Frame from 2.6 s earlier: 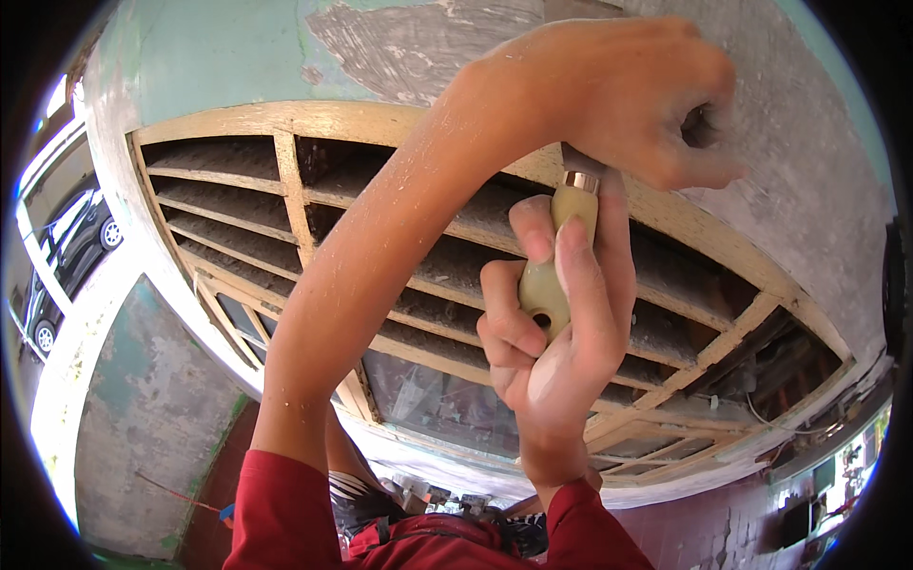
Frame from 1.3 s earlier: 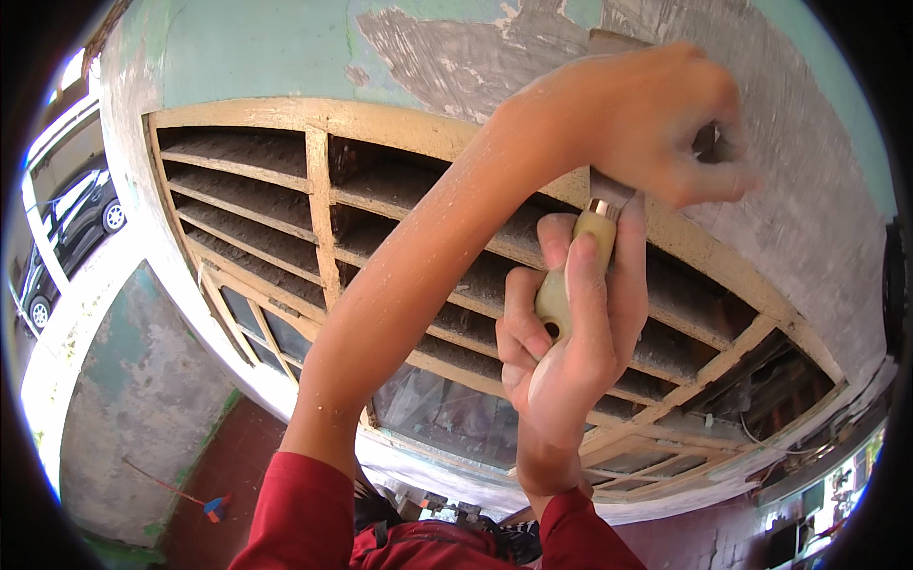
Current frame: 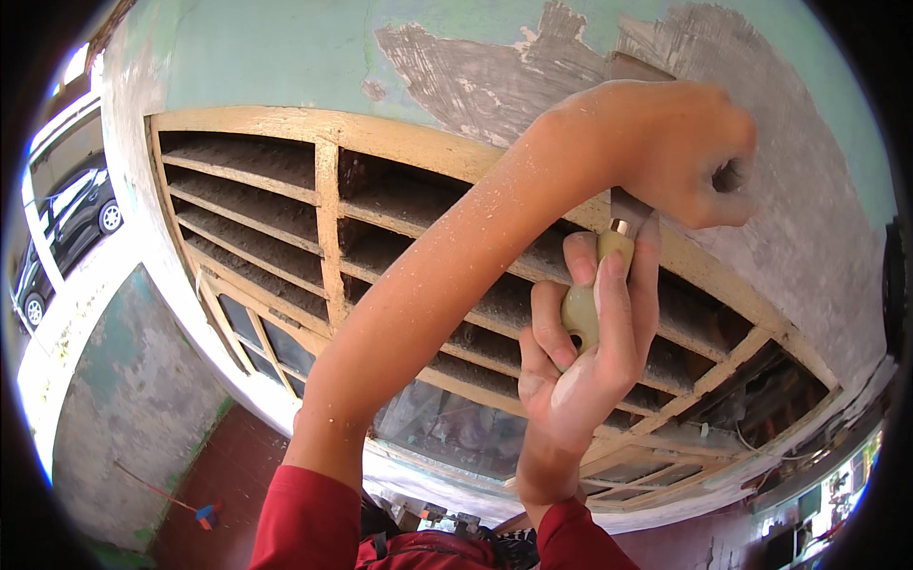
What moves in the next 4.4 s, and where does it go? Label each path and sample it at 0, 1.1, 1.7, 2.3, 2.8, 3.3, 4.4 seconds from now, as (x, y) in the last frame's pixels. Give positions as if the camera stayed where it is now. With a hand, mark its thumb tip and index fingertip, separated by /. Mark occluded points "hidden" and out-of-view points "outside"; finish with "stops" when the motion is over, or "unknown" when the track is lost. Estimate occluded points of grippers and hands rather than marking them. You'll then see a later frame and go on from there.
metal paint scraper with cream handle: (621, 227) (625, 206) (626, 213) (632, 220) (635, 191) (636, 191) (636, 180)
left hand: (736, 211)/(698, 186) (739, 189)/(693, 155) (743, 193)/(698, 161) (747, 196)/(700, 166) (758, 178)/(700, 149) (750, 186)/(706, 156) (750, 167)/(698, 140)
right hand: (620, 247)/(628, 191) (601, 259)/(646, 195) (601, 266)/(644, 200) (606, 272)/(651, 202) (607, 254)/(652, 184) (609, 244)/(649, 183) (614, 230)/(652, 168)

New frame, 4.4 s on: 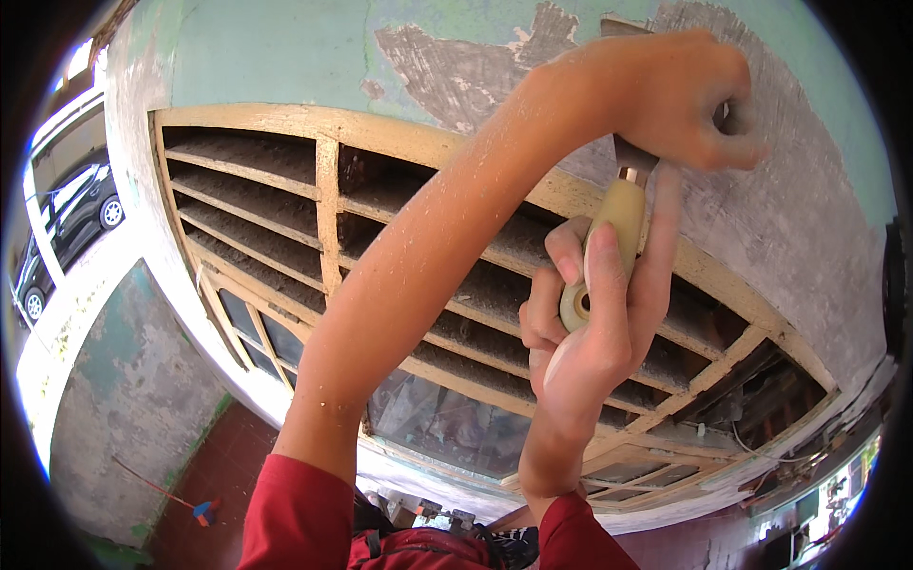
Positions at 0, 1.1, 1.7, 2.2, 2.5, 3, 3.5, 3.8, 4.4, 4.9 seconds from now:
metal paint scraper with cream handle: (631, 175) (612, 233) (622, 181) (621, 132) (625, 185) (620, 212) (603, 237) (603, 226) (604, 220) (615, 200)
left hand: (745, 163)/(694, 137) (733, 201)/(684, 176) (735, 161)/(690, 137) (733, 117)/(688, 98) (741, 172)/(692, 143) (736, 193)/(685, 170) (728, 210)/(687, 190) (735, 187)/(699, 170) (730, 193)/(718, 174) (737, 183)/(715, 160)
right hand: (606, 223)/(647, 164) (602, 282)/(635, 210) (597, 221)/(637, 166) (599, 180)/(635, 128) (608, 227)/(644, 172) (602, 261)/(641, 197) (578, 280)/(631, 219) (569, 277)/(561, 251) (560, 278)/(525, 287) (587, 254)/(554, 254)

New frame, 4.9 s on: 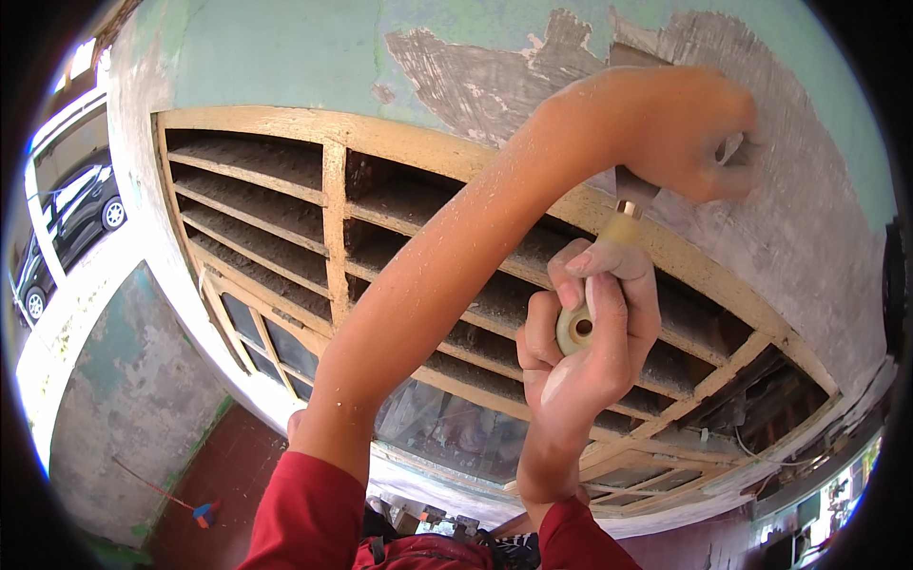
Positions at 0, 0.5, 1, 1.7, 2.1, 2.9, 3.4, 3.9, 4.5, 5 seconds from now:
metal paint scraper with cream handle: (628, 209) (626, 239) (634, 204) (640, 201) (642, 209) (617, 242) (633, 183) (618, 196) (621, 208) (617, 201)
left hand: (745, 193)/(723, 170) (747, 212)/(722, 190) (741, 187)/(720, 175) (745, 177)/(725, 163) (743, 187)/(720, 174) (736, 213)/(711, 186) (755, 170)/(732, 140) (744, 185)/(711, 161) (745, 186)/(720, 164) (742, 191)/(711, 171)
right hand: (601, 263)/(570, 263) (595, 294)/(560, 286) (607, 256)/(576, 243) (619, 251)/(583, 232) (614, 261)/(581, 238) (590, 290)/(554, 268) (612, 235)/(573, 207) (590, 241)/(553, 213) (602, 254)/(569, 219) (593, 241)/(552, 213)

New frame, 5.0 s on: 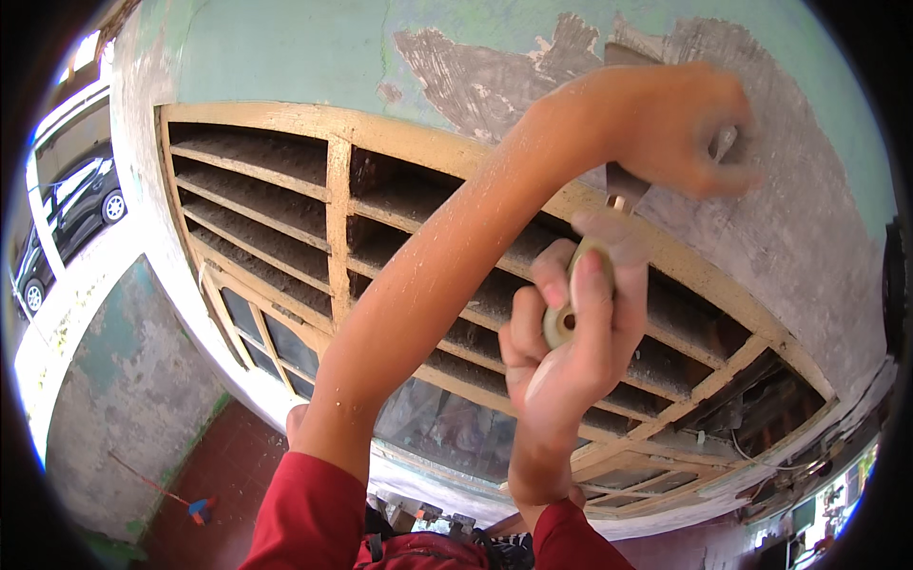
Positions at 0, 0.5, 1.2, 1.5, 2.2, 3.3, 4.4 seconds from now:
metal paint scraper with cream handle: (619, 204) (620, 228) (613, 233) (609, 237) (613, 236) (611, 226) (609, 202)
left hand: (744, 196)/(713, 175) (743, 205)/(718, 187) (742, 213)/(722, 193) (742, 218)/(716, 194) (737, 217)/(713, 195) (744, 202)/(703, 182) (741, 196)/(703, 172)
right hand: (595, 243)/(555, 215) (595, 279)/(556, 259) (584, 278)/(549, 250) (579, 281)/(541, 252) (585, 272)/(552, 239) (591, 260)/(552, 226) (582, 258)/(546, 223)

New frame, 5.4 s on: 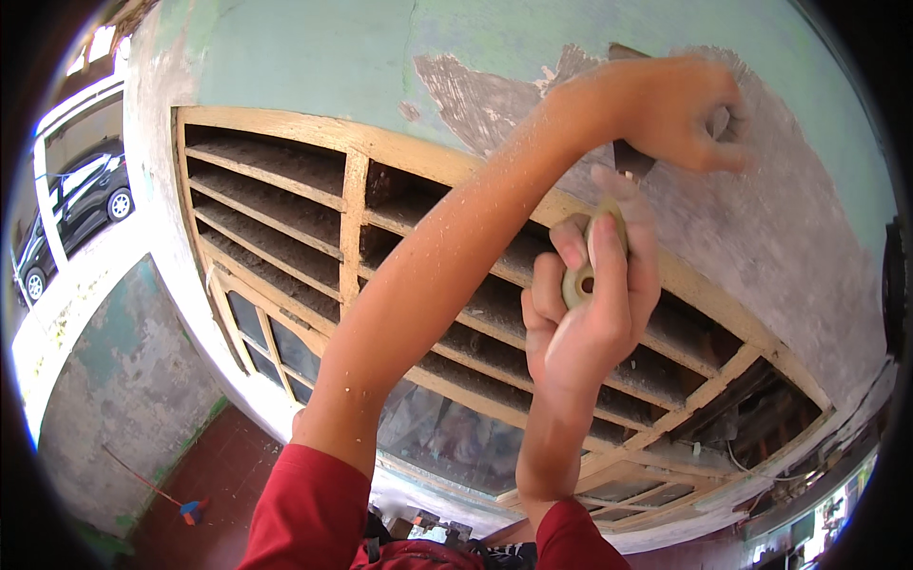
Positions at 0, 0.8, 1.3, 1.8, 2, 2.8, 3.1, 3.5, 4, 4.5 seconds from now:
metal paint scraper with cream handle: (628, 177) (477, 437) (431, 489) (399, 485) (400, 486) (408, 487) (413, 489) stops
folded sheet of sandpaper: hidden hidden hidden hidden hidden (758, 459) (799, 326) (767, 168) (738, 136) (718, 118)
left hand: (739, 175)/(711, 159) (470, 448)/(477, 415) (428, 477)/(433, 470) (391, 482)/(400, 480) (391, 485)/(401, 483) (402, 489)/(409, 487) (409, 492)/(412, 487) stops
right hand: (608, 221)/(577, 182) (491, 469)/(471, 471) (440, 504)/(431, 494) (624, 483)/(631, 476) (704, 479)/(704, 480) (752, 464)/(761, 464) (776, 349)/(790, 328) (722, 200)/(725, 146) (696, 158)/(701, 94) (680, 148)/(674, 94)

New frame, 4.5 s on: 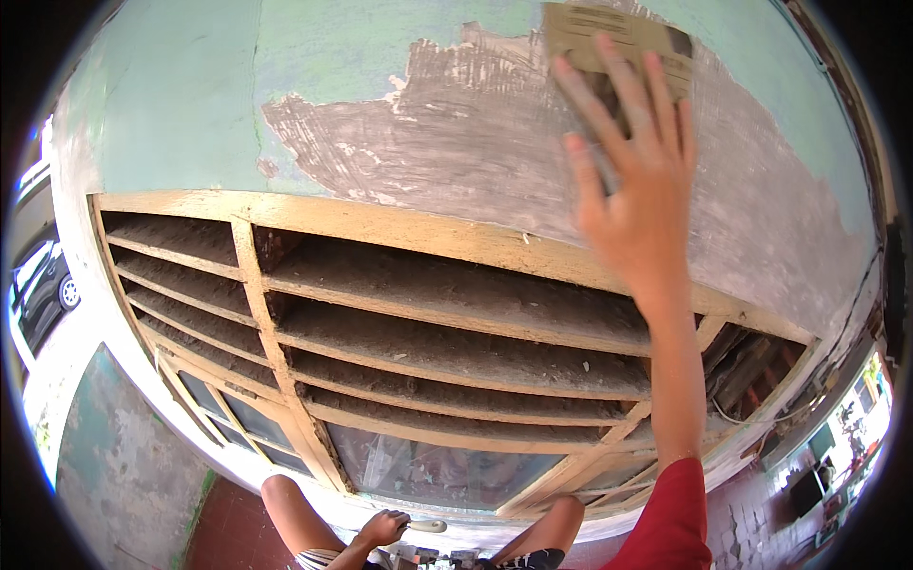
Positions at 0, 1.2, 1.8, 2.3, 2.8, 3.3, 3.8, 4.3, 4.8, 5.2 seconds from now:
metal paint scraper with cream handle: (409, 524) (419, 532) (411, 524) (407, 516) (401, 516) (402, 514) (397, 516) stops
folded sheet of sandpaper: (619, 80) (514, 124) (473, 138) (559, 113) (571, 100) (602, 89) (587, 95) (575, 85) (578, 70) (594, 90)
left hand: (407, 527)/(409, 520) (411, 535)/(412, 535) (406, 529)/(402, 525) (402, 521)/(398, 519) (397, 523)/(393, 519) stops
right hand: (579, 126)/(560, 65) (484, 201)/(451, 137) (449, 221)/(414, 164) (519, 175)/(493, 115) (539, 162)/(519, 103) (566, 149)/(547, 97) (543, 140)/(533, 87) (531, 123)/(525, 74) (541, 128)/(524, 80) (547, 132)/(535, 81)

